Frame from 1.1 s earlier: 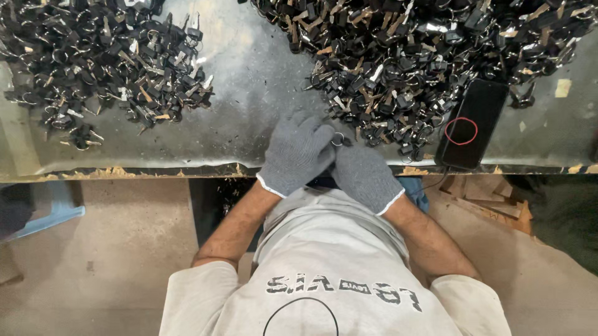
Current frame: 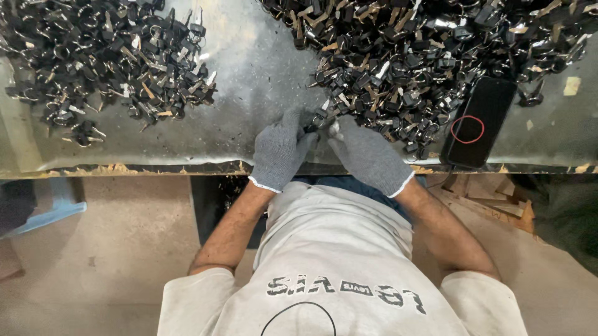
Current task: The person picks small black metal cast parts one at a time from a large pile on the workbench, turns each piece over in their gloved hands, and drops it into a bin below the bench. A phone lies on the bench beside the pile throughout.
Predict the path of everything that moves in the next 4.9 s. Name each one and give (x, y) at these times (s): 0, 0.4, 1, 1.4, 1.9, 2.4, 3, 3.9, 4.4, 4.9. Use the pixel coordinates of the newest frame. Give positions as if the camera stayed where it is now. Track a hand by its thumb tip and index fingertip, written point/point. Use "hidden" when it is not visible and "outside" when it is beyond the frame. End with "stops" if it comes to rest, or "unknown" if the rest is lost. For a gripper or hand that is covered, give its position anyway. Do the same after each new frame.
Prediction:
black-headed keys on a ring: (318, 120) (320, 121) (318, 119) (316, 119) (315, 124) (316, 120) (317, 124) (316, 133) (312, 131) (326, 131)
left hand: (313, 141)/(303, 117) (314, 138)/(309, 131) (308, 137)/(307, 130) (309, 137)/(301, 117) (305, 145)/(310, 126) (309, 147)/(312, 126) (311, 147)/(314, 129) (305, 150)/(305, 122) (296, 138)/(284, 114) (316, 134)/(319, 103)
right hand: (331, 145)/(340, 132) (324, 147)/(333, 135) (332, 140)/(337, 133) (324, 146)/(331, 133) (327, 148)/(333, 142) (331, 142)/(338, 139) (328, 145)/(339, 145) (326, 152)/(335, 147) (322, 152)/(333, 141) (333, 160)/(342, 127)

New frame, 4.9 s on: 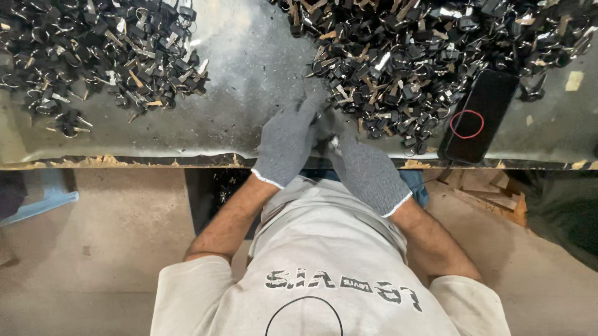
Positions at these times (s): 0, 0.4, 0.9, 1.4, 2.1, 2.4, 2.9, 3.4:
black-headed keys on a ring: (323, 123) (313, 115) (316, 124) (315, 121) (212, 81) stops
black-headed keys on a ring: hidden hidden hidden hidden hidden (305, 92) (323, 124) (314, 110)
left hand: (313, 126)/(317, 94) (305, 133)/(306, 124) (309, 134)/(302, 127) (310, 139)/(303, 139) (310, 89)/(317, 77) (291, 118)/(293, 102) (325, 128)/(325, 113) (302, 128)/(300, 115)
right hand: (330, 153)/(340, 119) (326, 138)/(336, 134) (332, 143)/(344, 138) (322, 142)/(334, 127) (325, 143)/(335, 119) (325, 148)/(336, 134) (320, 168)/(324, 158) (318, 133)/(326, 120)

